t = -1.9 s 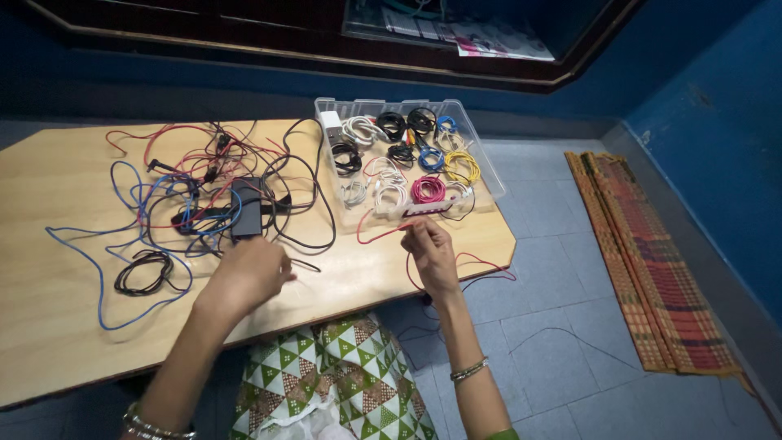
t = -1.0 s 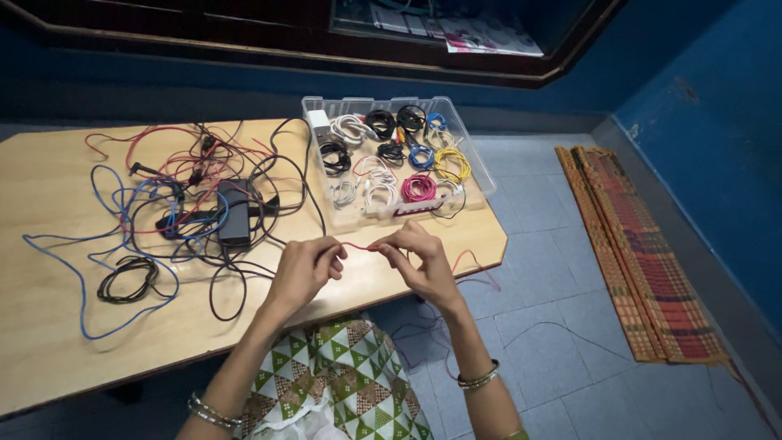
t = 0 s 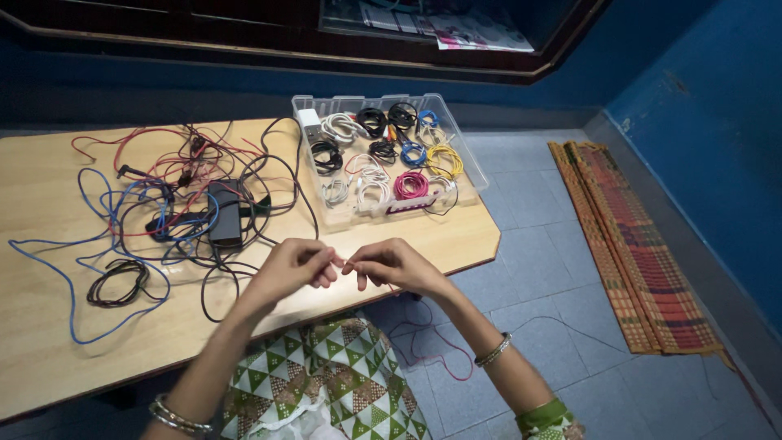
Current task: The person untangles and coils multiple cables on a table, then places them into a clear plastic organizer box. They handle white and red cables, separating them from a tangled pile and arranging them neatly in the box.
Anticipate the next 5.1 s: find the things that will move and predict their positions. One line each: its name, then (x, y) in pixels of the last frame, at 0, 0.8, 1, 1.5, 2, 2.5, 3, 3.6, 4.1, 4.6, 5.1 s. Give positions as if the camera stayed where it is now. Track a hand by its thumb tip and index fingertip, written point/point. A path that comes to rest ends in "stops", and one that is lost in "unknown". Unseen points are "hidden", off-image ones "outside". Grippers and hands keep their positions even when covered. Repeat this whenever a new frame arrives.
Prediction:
long thin red cable: (346, 264) (356, 262) (362, 270) (359, 257) (350, 244) (343, 233) (352, 229) (361, 241) (359, 236) (349, 226) (348, 241)
left hand: (335, 249)/(342, 263) (345, 267)/(348, 260) (350, 277)/(352, 276) (330, 258)/(330, 257) (300, 223)/(295, 224) (305, 235)/(300, 238) (309, 243)/(298, 247) (341, 238)/(343, 219) (359, 236)/(351, 238) (334, 237)/(324, 238) (309, 233)/(304, 231)
right hand: (356, 266)/(346, 273) (382, 272)/(365, 264) (384, 268)/(369, 265) (378, 259)/(367, 251) (366, 253)/(356, 251) (366, 238)/(356, 225) (377, 226)/(372, 226) (386, 249)/(374, 245) (363, 239)/(360, 233) (371, 222)/(368, 222) (390, 248)/(388, 255)

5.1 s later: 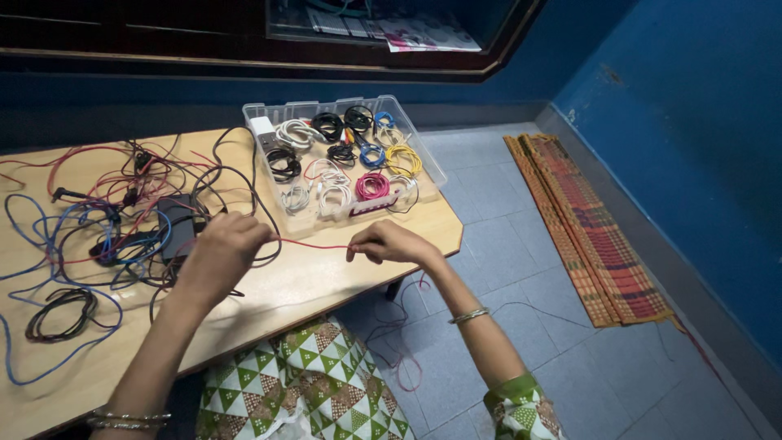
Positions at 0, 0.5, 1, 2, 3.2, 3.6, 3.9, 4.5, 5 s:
long thin red cable: (313, 246) (297, 238) (340, 230) (321, 243) (312, 250) (364, 237) (366, 268) (329, 249) (310, 243)
left hand: (270, 241)/(265, 239) (225, 241)/(233, 231) (335, 240)/(332, 239) (282, 255)/(284, 253) (218, 241)/(222, 218) (339, 237)/(355, 256) (343, 274)/(343, 279) (274, 253)/(275, 251) (227, 247)/(234, 241)
right hand: (357, 248)/(355, 255) (370, 250)/(349, 236) (365, 244)/(346, 230) (351, 250)/(353, 251) (392, 247)/(390, 256) (394, 232)/(391, 238) (394, 257)/(389, 256) (375, 251)/(381, 258) (387, 249)/(391, 264)

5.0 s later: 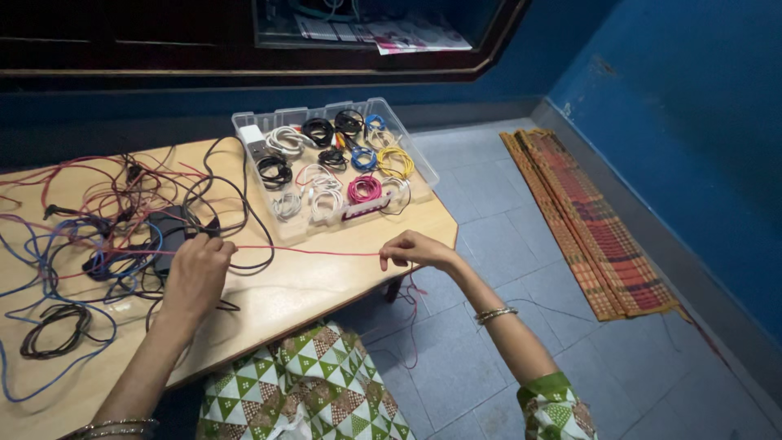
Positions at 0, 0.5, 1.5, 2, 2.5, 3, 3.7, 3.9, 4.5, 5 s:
long thin red cable: (305, 251) (298, 229) (328, 254) (311, 240) (289, 228) (303, 221) (335, 231) (332, 253) (316, 242) (297, 239)
left hand: (222, 259)/(229, 253) (223, 251)/(221, 239) (307, 250)/(303, 252) (272, 239)/(265, 236) (231, 230)/(227, 231) (238, 241)/(232, 237) (328, 235)/(329, 238) (316, 254)/(311, 255) (277, 246)/(273, 243) (239, 240)/(232, 236)
right hand: (384, 253)/(389, 267) (368, 239)/(372, 240) (350, 256)/(354, 274) (348, 239)/(358, 256) (354, 228)/(356, 240) (365, 205)/(375, 209) (339, 237)/(340, 243) (350, 253)/(355, 268) (363, 244)/(374, 257) (364, 241)/(373, 258)

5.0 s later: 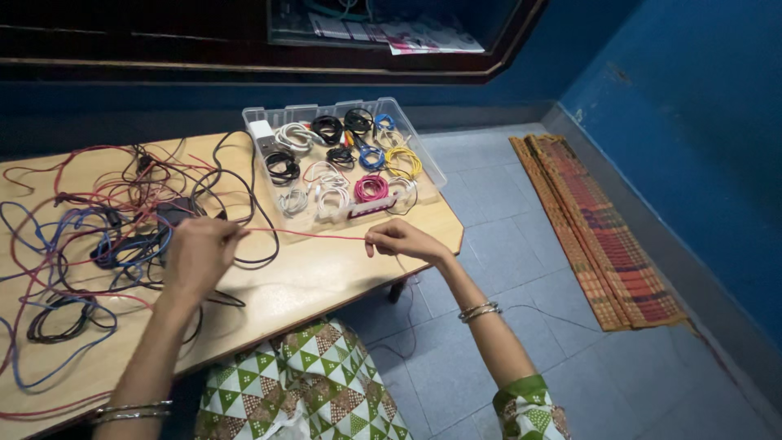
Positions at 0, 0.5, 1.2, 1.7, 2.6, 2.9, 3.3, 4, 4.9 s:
long thin red cable: (303, 233) (295, 258) (321, 251) (318, 227) (295, 233) (362, 245) (343, 251) (333, 269) (320, 227)
left hand: (246, 232)/(240, 228) (264, 241)/(261, 205) (260, 255)/(279, 239) (242, 250)/(262, 233) (354, 242)/(348, 232) (348, 247)/(338, 256) (335, 256)/(323, 258) (278, 266)/(268, 267) (268, 240)/(256, 242)
right hand: (369, 238)/(377, 255) (359, 231)/(363, 229) (371, 254)/(374, 260) (379, 216)/(386, 212) (363, 239)/(364, 238) (382, 246)/(385, 260) (362, 254)/(371, 261) (394, 281)/(405, 296) (383, 225)/(384, 224)

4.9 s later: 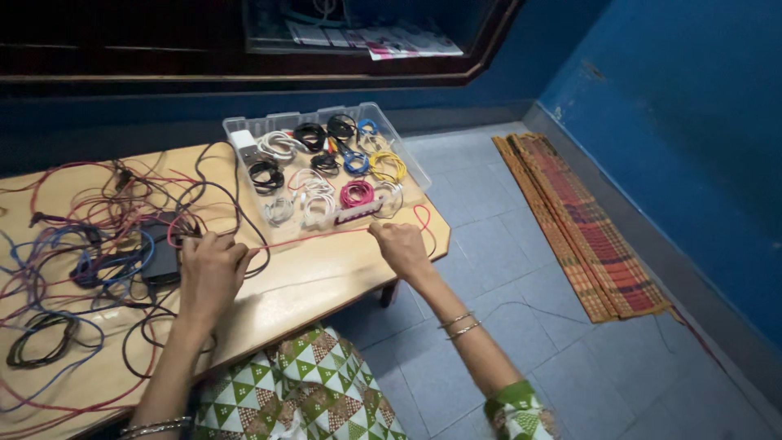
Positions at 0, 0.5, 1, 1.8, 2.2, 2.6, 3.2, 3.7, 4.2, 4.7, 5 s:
long thin red cable: (308, 237) (235, 281) (322, 258) (314, 256) (308, 263) (335, 248) (327, 262) (345, 262) (359, 265) (342, 255) (341, 246)
left hand: (256, 253)/(244, 256) (313, 250)/(314, 257) (298, 262)/(290, 267) (275, 258)/(269, 257) (256, 254)/(253, 252) (288, 250)/(282, 254) (275, 265)/(272, 262) (337, 266)/(337, 251) (338, 259)/(333, 264) (296, 264)/(284, 265) (296, 264)/(283, 264)
right hand: (371, 232)/(373, 231) (327, 257)/(322, 253) (364, 256)/(360, 256) (357, 261)/(364, 268) (370, 275)/(368, 291) (414, 245)/(412, 264) (396, 273)/(395, 269) (368, 266)/(361, 260) (384, 264)/(389, 276) (394, 251)/(399, 258) (388, 243)/(402, 250)

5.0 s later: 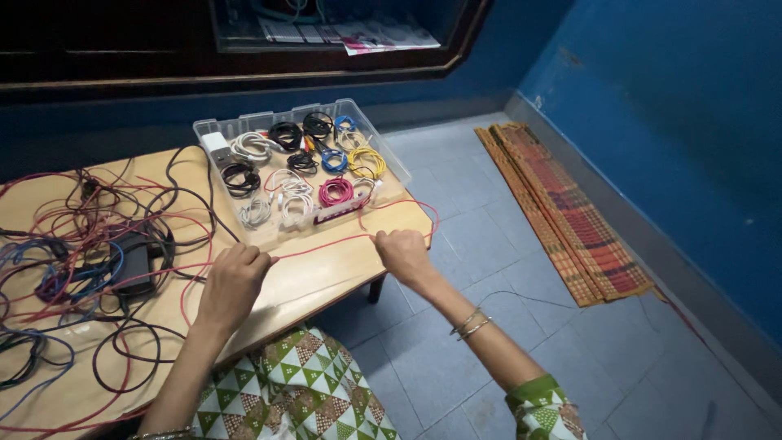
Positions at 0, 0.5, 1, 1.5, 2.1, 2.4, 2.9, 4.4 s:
long thin red cable: (321, 246) (340, 261) (341, 268) (317, 253) (306, 252) (309, 261) (268, 280) (309, 275)
left hand: (275, 266)/(262, 267) (337, 268)/(335, 266) (311, 276)/(304, 282) (235, 268)/(232, 264) (212, 270)/(205, 267) (220, 273)/(227, 245) (344, 274)/(350, 271) (266, 255)/(281, 248)
right hand: (370, 241)/(384, 247) (340, 271)/(348, 269) (375, 264)/(391, 267) (394, 239)/(403, 246) (407, 236)/(409, 241) (389, 247)/(386, 242) (363, 275)/(367, 271) (347, 310)/(338, 317)

